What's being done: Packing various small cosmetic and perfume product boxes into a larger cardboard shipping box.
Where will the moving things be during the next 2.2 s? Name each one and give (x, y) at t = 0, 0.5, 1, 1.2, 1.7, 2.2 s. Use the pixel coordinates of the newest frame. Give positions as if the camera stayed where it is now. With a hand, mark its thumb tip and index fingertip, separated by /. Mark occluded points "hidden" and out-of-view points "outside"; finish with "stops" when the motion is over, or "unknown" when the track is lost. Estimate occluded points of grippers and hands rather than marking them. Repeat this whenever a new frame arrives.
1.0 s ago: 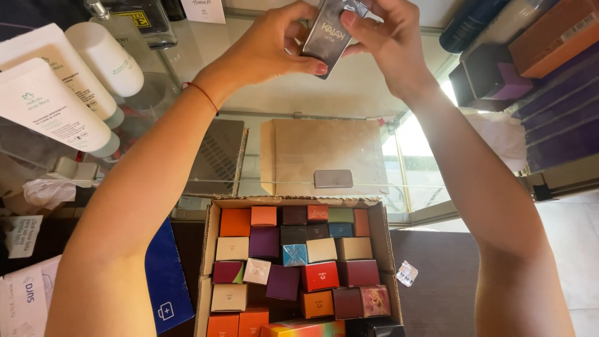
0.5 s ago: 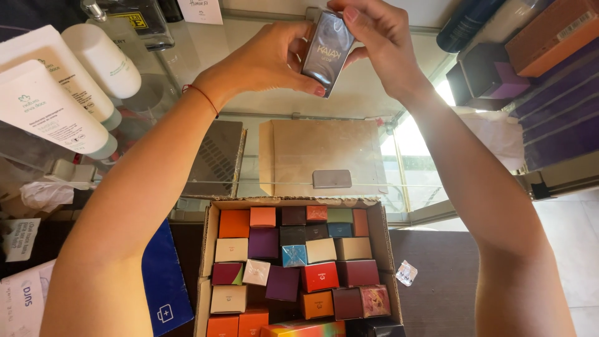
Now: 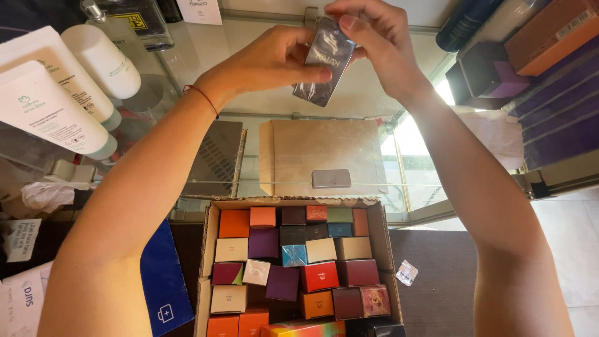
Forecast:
dark grey Kaiak perfume box: (325, 62) (297, 60) (313, 64) (315, 63) (307, 65) (245, 255)
left hand: (331, 75)/(333, 64) (310, 20)/(308, 67) (311, 63)/(337, 76) (308, 51)/(340, 74) (299, 31)/(329, 73) (284, 19)/(319, 44)
right hand: (342, 19)/(327, 12) (315, 70)/(309, 15) (324, 40)/(317, 29) (340, 25)/(316, 28) (311, 53)/(313, 31) (252, 266)/(233, 276)

